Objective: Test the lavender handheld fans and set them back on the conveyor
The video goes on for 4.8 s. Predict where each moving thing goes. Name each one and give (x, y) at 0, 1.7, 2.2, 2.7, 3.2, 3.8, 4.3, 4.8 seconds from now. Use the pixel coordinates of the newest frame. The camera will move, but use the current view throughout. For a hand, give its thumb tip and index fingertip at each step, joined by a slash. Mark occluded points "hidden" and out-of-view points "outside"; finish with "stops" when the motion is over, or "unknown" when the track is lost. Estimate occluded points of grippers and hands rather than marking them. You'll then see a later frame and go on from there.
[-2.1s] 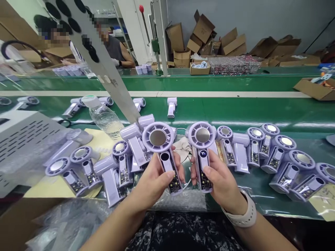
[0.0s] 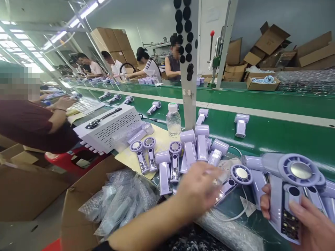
lavender handheld fan: (234, 181) (234, 181) (234, 181) (234, 181) (236, 165) (248, 166) (306, 193) outside
lavender handheld fan: hidden (253, 176) (151, 120) (148, 131) stops
left hand: (214, 182)/(216, 166) (263, 189)/(260, 179) (151, 134)/(149, 124) (153, 126)/(148, 124) (237, 184)/(231, 171) (253, 175)/(247, 175) (281, 218)/(282, 185) (259, 213)/(299, 209)

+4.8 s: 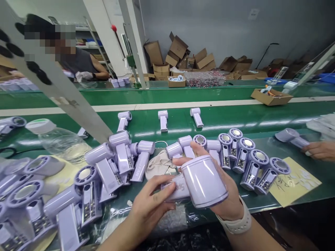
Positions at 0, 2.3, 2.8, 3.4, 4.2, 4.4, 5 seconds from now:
lavender handheld fan: (196, 116) (172, 119) (111, 180) (100, 176) (106, 189) (109, 190) (106, 180)
lavender handheld fan: (163, 119) (180, 114) (131, 161) (126, 157) (130, 161) (133, 163) (158, 157)
white charging cable: (161, 214) (161, 214) (161, 214) (143, 205) (153, 195) (154, 198) (167, 216)
right hand: (212, 158)/(189, 146) (171, 122)/(174, 120) (133, 186)/(132, 183) (124, 209)/(132, 220) (142, 195)/(147, 216) (142, 196)/(145, 217) (149, 188)/(149, 162)

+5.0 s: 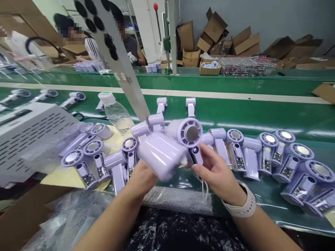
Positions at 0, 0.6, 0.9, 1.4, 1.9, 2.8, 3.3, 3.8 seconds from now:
lavender handheld fan: (146, 151) (146, 144) (145, 141) (178, 149) (180, 152) (186, 154) (200, 153) (195, 152)
lavender handheld fan: (191, 142) (210, 143) (210, 146) (220, 153) (220, 156) (218, 158) (229, 157) (234, 155)
white charging cable: (205, 195) (190, 198) (184, 199) (199, 194) (199, 194) (199, 194) hidden hidden
right hand: (189, 165)/(186, 143) (202, 156)/(199, 147) (203, 156)/(199, 147) (218, 164)/(211, 151) (219, 163)/(210, 156) (227, 154)/(209, 157) (236, 152)/(219, 152) (242, 148)/(227, 151)

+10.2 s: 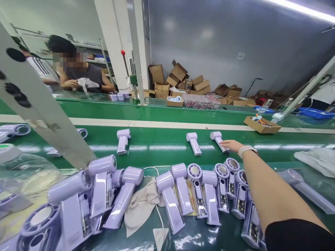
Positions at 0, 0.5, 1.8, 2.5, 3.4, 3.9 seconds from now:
lavender handheld fan: (219, 141) (180, 141) outside outside outside outside
lavender handheld fan: (194, 143) (190, 137) (97, 204) (92, 210) (62, 218) (171, 205)
white charging cable: outside outside outside (139, 250) (150, 237) outside
right hand: (217, 136)/(218, 135) (183, 145)/(186, 148) outside outside outside outside/(144, 233)

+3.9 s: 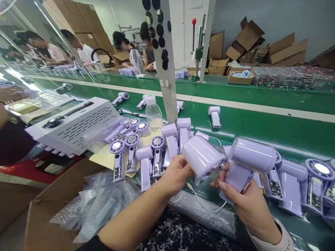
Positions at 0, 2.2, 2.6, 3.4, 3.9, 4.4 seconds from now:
lavender handheld fan: (202, 158) (216, 108) (264, 150) (179, 149) (186, 151) (185, 160)
lavender handheld fan: (246, 164) (235, 99) stops
lavender handheld fan: (215, 116) (226, 116) (233, 135) (198, 142) (207, 142) (205, 146)
white charging cable: (209, 211) (209, 211) (209, 211) (195, 191) (200, 191) (209, 187)
right hand: (216, 183)/(218, 172) (219, 116)/(221, 112) (236, 157)/(234, 150) (194, 191)/(193, 193) (204, 187)/(201, 201) (209, 179)/(207, 198)

